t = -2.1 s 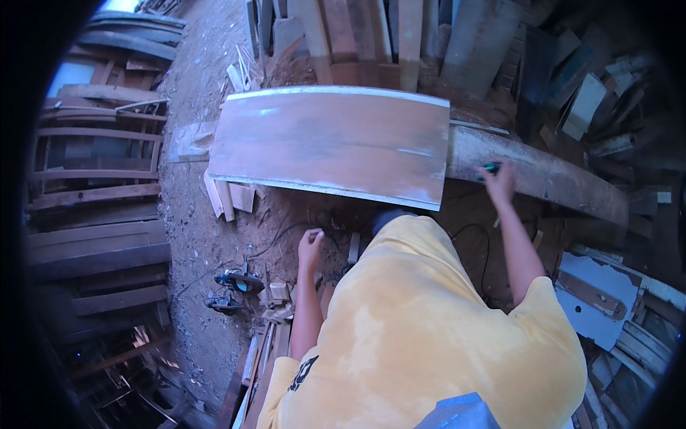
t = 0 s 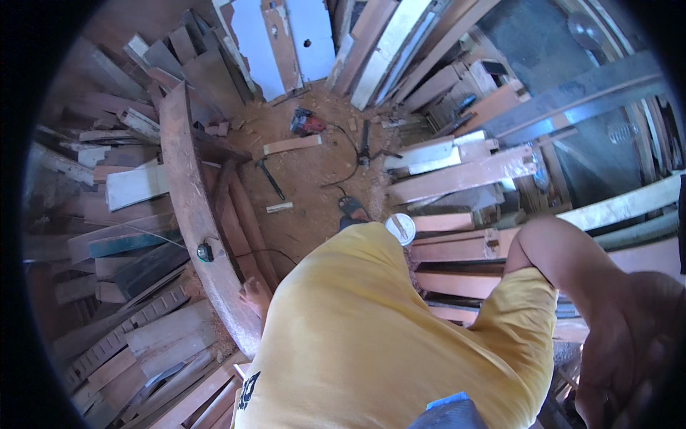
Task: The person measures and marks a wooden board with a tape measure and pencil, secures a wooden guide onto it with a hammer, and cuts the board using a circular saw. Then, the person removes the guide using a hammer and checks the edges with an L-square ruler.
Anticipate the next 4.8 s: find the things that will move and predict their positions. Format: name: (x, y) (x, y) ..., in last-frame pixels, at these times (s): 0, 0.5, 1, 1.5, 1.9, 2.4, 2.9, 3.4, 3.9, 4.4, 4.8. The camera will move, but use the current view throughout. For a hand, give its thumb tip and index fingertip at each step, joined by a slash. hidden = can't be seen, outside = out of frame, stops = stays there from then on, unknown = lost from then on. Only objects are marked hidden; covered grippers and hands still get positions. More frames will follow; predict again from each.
wide wooden board with white edges: (311, 406) (311, 406) (311, 406) (311, 406) (316, 407) (319, 403) (313, 392) (309, 406) (316, 402) (317, 405) (308, 396)
left hand: (257, 283)/(253, 278) (271, 257)/(266, 256) (305, 262)/(304, 263) (369, 345)/(374, 340) (370, 396)/(369, 387) (359, 399)/(359, 392) (344, 397)/(357, 402) (317, 417)/(325, 426) (320, 418)/(328, 427) (317, 413)/(325, 423) (316, 412)/(324, 421)

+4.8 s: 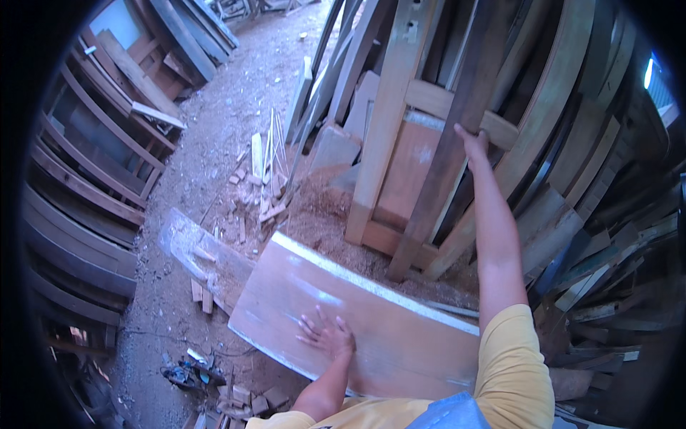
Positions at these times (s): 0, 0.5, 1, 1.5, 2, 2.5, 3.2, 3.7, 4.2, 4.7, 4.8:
long dark wooden guide plank: (474, 80) (502, 71) (498, 89) (653, 167) outside (347, 366) (381, 366) (393, 368) (379, 354) stops
left hand: (340, 318)/(318, 307) (339, 315)/(317, 303) (321, 318)/(297, 305) (309, 411)/(292, 379) (158, 415)/(143, 371) (279, 331)/(261, 321) (322, 320)/(317, 318) (321, 318)/(312, 314) (289, 298)/(283, 299) (290, 298)/(283, 295) (284, 295)/(278, 293)
right hand: (460, 125)/(479, 126) (458, 161)/(465, 159) (449, 230)/(460, 221) (574, 303)/(581, 298) (516, 386)/(519, 379) (479, 383)/(477, 378) (470, 392)/(467, 384) (459, 393)/(466, 391) (418, 376)/(426, 374) stops

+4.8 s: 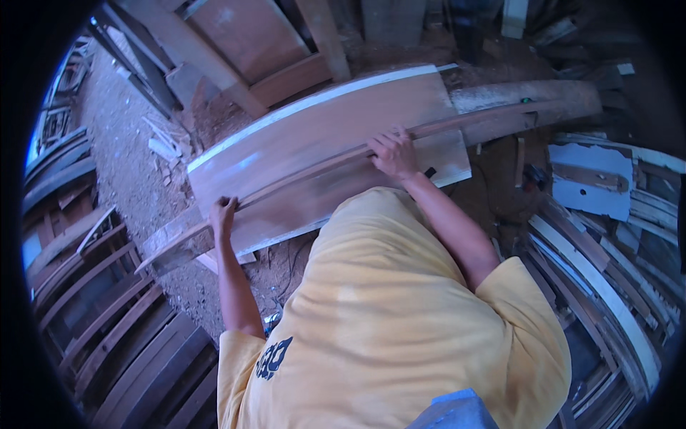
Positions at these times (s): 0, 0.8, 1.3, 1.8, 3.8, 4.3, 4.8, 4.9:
long dark wooden guide plank: (327, 164) (310, 164) (308, 156) (289, 165) (146, 41) outside (552, 17) (560, 55)
left hand: (233, 199)/(232, 204) (225, 192)/(213, 188) (226, 202)/(218, 200) (225, 199)/(218, 202) unknown
right hand: (373, 153)/(372, 146) (332, 141)/(342, 130) (345, 136)/(352, 110) (367, 137)/(377, 109) (469, 69)/(476, 52) (590, 121)/(596, 109) unknown

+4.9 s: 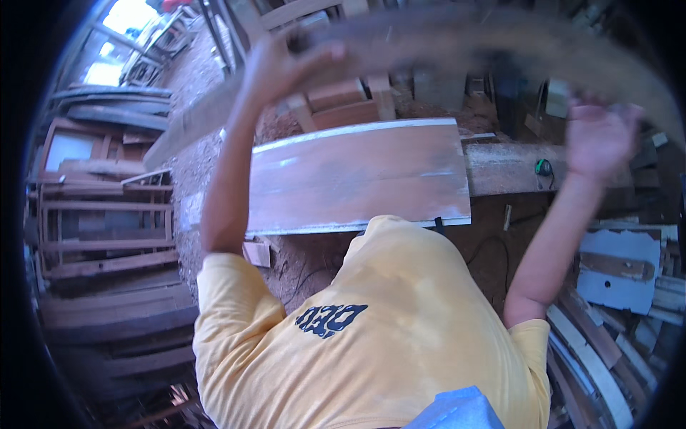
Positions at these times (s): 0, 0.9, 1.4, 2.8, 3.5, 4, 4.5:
long dark wooden guide plank: (429, 38) (408, 179) (435, 166) (435, 166) (435, 166) (336, 200) (334, 198)
black claw hammer: hidden hidden hidden hidden (542, 209) (492, 210) (507, 208)
left hand: (333, 60)/(296, 38) (281, 192)/(269, 192) (447, 159)/(445, 139) (559, 162)/(556, 140) (404, 196)/(396, 184) (243, 222)/(234, 229) (232, 220)/(233, 225)
right hand: (626, 107)/(607, 81) (493, 164)/(495, 169) (559, 158)/(566, 156) (526, 251)/(527, 250) (532, 203)/(527, 197) (486, 197)/(489, 192) (496, 199)/(500, 198)

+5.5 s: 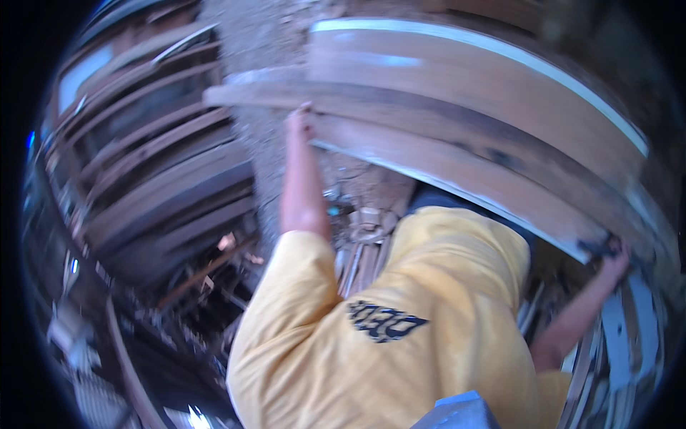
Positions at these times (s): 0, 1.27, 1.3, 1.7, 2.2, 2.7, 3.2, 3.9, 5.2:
long dark wooden guide plank: (461, 131) (482, 140) (481, 138) (497, 135) (506, 131) (448, 119) (444, 112) (440, 112) (510, 136)
black claw hammer: (613, 253) (597, 230) (598, 227) (610, 234) (610, 233) (602, 227) (615, 234) (617, 238) (610, 238)
left hand: (273, 110)/(271, 115) (256, 109)/(259, 106) (253, 110)/(256, 107) (274, 108)/(279, 107) (287, 104)/(287, 110) (256, 105)/(256, 107) (269, 98)/(270, 95) (271, 96)/(272, 94) (248, 102)/(255, 99)
right hand: (610, 223)/(611, 220) (597, 210)/(602, 212) (598, 209)/(603, 211) (616, 216)/(620, 220) (618, 216)/(621, 221) (620, 221)/(618, 219) (622, 233)/(624, 229) (627, 233)/(626, 230) (623, 226)/(622, 225)

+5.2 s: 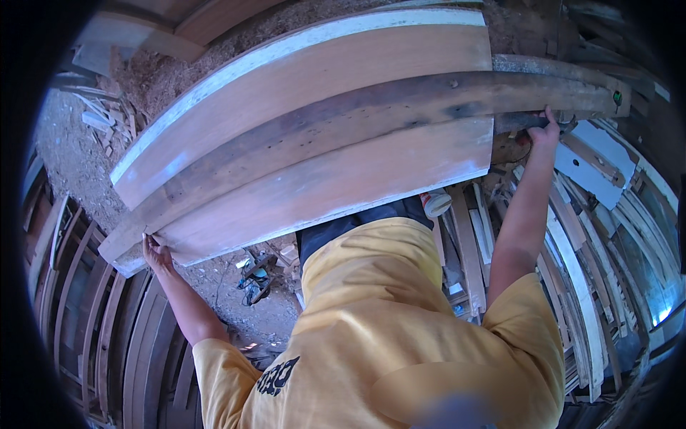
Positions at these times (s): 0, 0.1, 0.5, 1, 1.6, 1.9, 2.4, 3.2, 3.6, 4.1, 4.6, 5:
long dark wooden guide plank: (332, 121) (324, 120) (322, 124) (335, 131) (335, 126) (340, 126) (318, 120) (292, 138) (299, 141) (341, 133) (339, 124) (336, 110)
black claw hammer: (533, 120) (532, 113) (518, 120) (527, 125) (526, 123) (529, 123) (565, 123) (536, 118) (535, 121) (534, 126) (541, 129) (495, 169)
left hand: (137, 239)/(141, 231) (137, 237)/(140, 229) (133, 247)/(135, 240) (137, 243)/(140, 235) (136, 243)/(139, 236) (138, 241)/(141, 234) (145, 246)/(149, 242) (142, 237)/(144, 232) (143, 232)/(148, 232) (141, 238)/(146, 231) (130, 240)/(129, 246) (335, 80)/(300, 51)
right hand: (541, 101)/(539, 100) (546, 100)/(542, 97) (533, 98)/(536, 102) (538, 106)/(539, 102) (539, 102)/(538, 101) (543, 104)/(540, 102) (536, 109)/(547, 96) (548, 102)/(549, 101) (553, 106)/(550, 105) (544, 104)/(542, 102) (558, 119)/(553, 120) (491, 172)/(496, 156)

